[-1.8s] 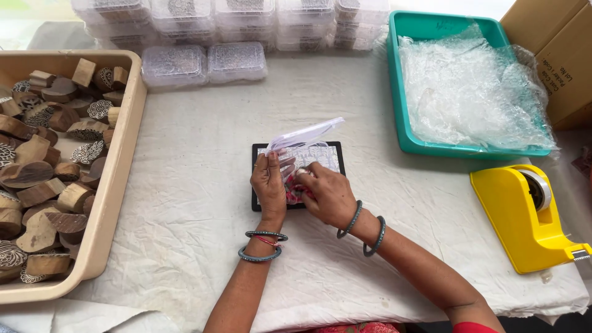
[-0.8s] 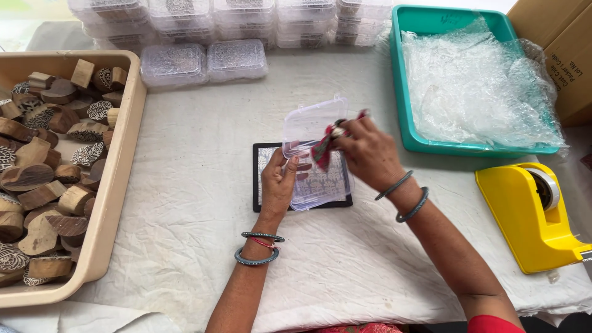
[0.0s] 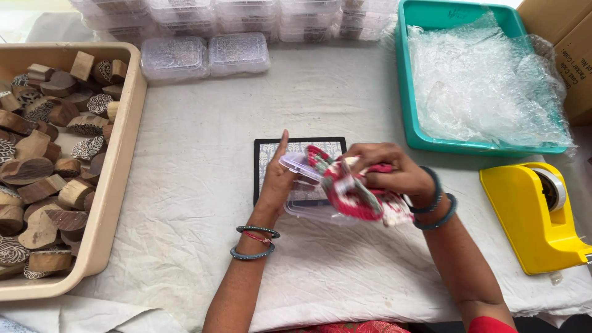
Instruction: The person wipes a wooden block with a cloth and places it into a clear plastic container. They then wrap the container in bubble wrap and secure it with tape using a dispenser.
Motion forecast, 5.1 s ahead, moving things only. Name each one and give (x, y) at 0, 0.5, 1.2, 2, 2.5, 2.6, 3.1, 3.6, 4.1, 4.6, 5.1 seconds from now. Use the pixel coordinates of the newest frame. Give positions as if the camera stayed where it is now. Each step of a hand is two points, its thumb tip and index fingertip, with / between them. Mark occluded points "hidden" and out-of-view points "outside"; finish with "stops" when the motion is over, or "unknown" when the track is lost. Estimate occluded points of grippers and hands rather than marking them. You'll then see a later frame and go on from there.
clear plastic container with hinged lid: (310, 188) (312, 152) (296, 144) (293, 151) (297, 153) (288, 142) (310, 152) (305, 144) stops
red patterned cloth: (356, 190) (328, 147) (305, 173) (340, 126) (312, 193) (314, 198) (418, 189) (427, 177) stops
leaf-shaped carved wooden block: (88, 149) (88, 149) (88, 149) (88, 149) (88, 149) (88, 149) (88, 149) (88, 149) (88, 149) (77, 142) (120, 124)
left hand: (305, 159)/(289, 133) (292, 151)/(299, 145) (272, 148)/(280, 142) (264, 147)/(278, 145) (264, 147)/(265, 125) (254, 145)/(258, 126) (286, 132)/(290, 137) (292, 160)/(284, 142) (306, 174)/(288, 163) (299, 169)/(285, 153) (303, 171)/(287, 145)
right hand: (364, 181)/(349, 180) (324, 158)/(320, 146) (315, 197)/(307, 192) (348, 143)/(344, 124) (313, 171)/(297, 172) (316, 179)/(300, 180) (418, 183)/(416, 159) (318, 180)/(317, 173) (317, 175)/(312, 163) (78, 146)/(63, 137) (124, 139)/(116, 111)

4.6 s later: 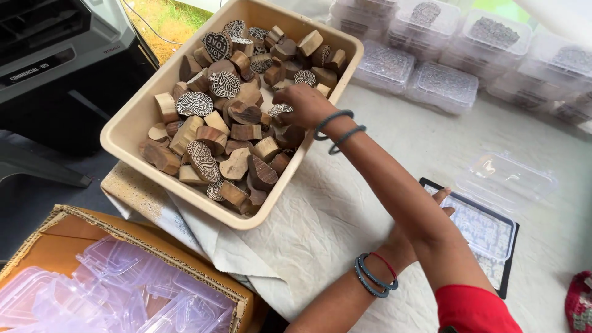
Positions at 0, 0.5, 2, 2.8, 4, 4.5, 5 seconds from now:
red patterned cloth: (580, 301) (580, 301) (506, 281) (526, 310) (529, 314) (511, 293) outside
leaf-shaped carved wooden block: (280, 111) (338, 118) (503, 297) (539, 317) (527, 287) (505, 284) (532, 290)
left hand: (453, 230)/(447, 208) (461, 236)/(457, 203) (494, 309)/(521, 258) outside/(556, 302) (534, 306)/(538, 267) (528, 312)/(532, 275) (514, 293)/(526, 239)
right hand: (282, 115)/(275, 103) (338, 133)/(341, 106) (536, 302)/(542, 291) (576, 304)/(562, 296) (553, 313)/(561, 310) (540, 323)/(537, 306) outside/(584, 285)

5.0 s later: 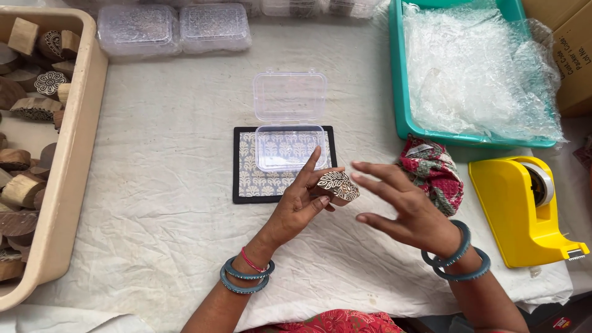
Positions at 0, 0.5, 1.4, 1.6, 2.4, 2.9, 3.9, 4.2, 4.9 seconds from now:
clear plastic container with hinged lid: (290, 136) (290, 136) (290, 136) (292, 134) (291, 143) (290, 146) (291, 149) (292, 148) (306, 147)
leaf-shaped carved wooden block: (337, 188) (313, 142) (297, 143) stops
left hand: (327, 198)/(318, 148) (280, 163)/(251, 128) (283, 172)/(262, 142) (284, 172)/(253, 132) (281, 173)/(271, 134) (282, 181)/(264, 119) (283, 178)/(270, 125) (284, 178)/(270, 126) (299, 174)/(281, 124)
right hand: (359, 213)/(357, 167) (306, 160)/(311, 124) (322, 106)/(329, 102) (327, 94)/(331, 76) (311, 175)/(314, 116) (308, 175)/(313, 119) (310, 176)/(315, 127) (337, 142)/(345, 109) (463, 84)/(487, 80)

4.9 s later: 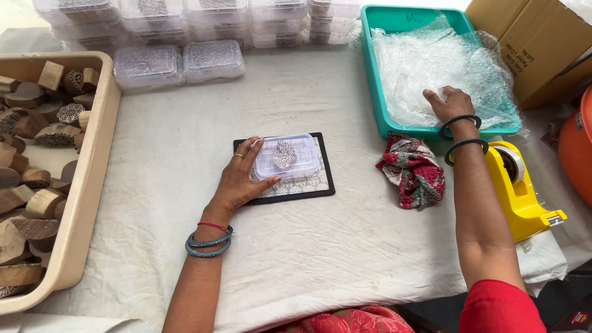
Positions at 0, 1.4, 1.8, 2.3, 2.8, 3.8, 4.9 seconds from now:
bubble wrap sheet: hidden (446, 88) (463, 81) (477, 64) (321, 118) (288, 138) (281, 175)
left hand: (282, 183)/(262, 139) (281, 180)/(261, 138) (283, 184)/(260, 137) (277, 182)/(263, 143) (328, 151)/(288, 90) (248, 166)/(246, 156) (207, 128)/(219, 133)
right hand: (422, 96)/(443, 91) (438, 98)/(443, 96) (460, 85)/(463, 82) (470, 71)/(471, 77) (334, 107)/(333, 96) (320, 145)/(321, 127) (390, 167)/(385, 169)

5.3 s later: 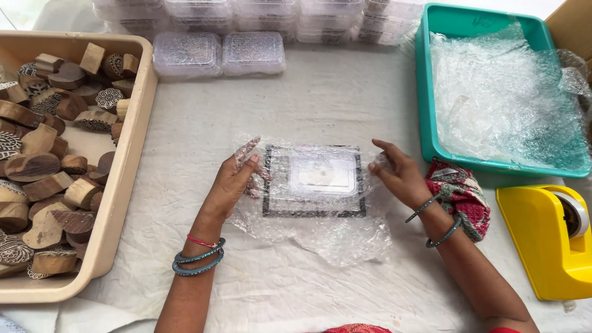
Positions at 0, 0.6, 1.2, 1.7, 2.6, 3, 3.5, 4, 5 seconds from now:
leaf-shaped carved wooden block: hidden hidden hidden hidden hidden hidden hidden (325, 186) (318, 172)
bubble wrap sheet: (313, 196) (320, 186) (309, 186) (303, 186) (329, 183) (324, 187) (321, 183) (322, 186) (324, 179)
left hand: (255, 152)/(260, 142) (273, 163)/(264, 152) (234, 175)/(221, 156) (200, 197)/(206, 177) (313, 213)/(313, 160) (334, 194)/(324, 144) (311, 202)/(310, 142) (284, 144)/(285, 146) (309, 149)/(315, 151)
right hand: (366, 169)/(374, 142) (355, 166)/(364, 130) (325, 209)/(336, 150) (327, 201)/(339, 149) (372, 206)/(386, 156) (359, 175)/(354, 144) (337, 211)/(341, 149) (366, 146)/(367, 155) (383, 184)/(371, 180)

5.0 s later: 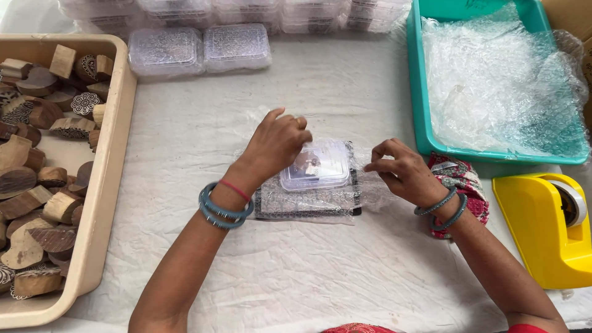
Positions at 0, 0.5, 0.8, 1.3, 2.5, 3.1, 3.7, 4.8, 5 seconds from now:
left hand: (300, 140)/(307, 142) (281, 170)/(295, 161) (281, 171)/(294, 160) (274, 173)/(291, 159) (318, 192)/(326, 142) (316, 176)/(328, 165) (321, 186)/(324, 172) (314, 192)/(317, 169) (310, 177)/(304, 173)
right hand: (378, 173)/(365, 170) (337, 174)/(337, 159) (331, 174)/(332, 169) (331, 161)/(328, 157) (354, 226)/(360, 221) (328, 236)/(324, 210) (342, 176)/(344, 165) (325, 176)/(335, 166) (322, 170)/(331, 145)

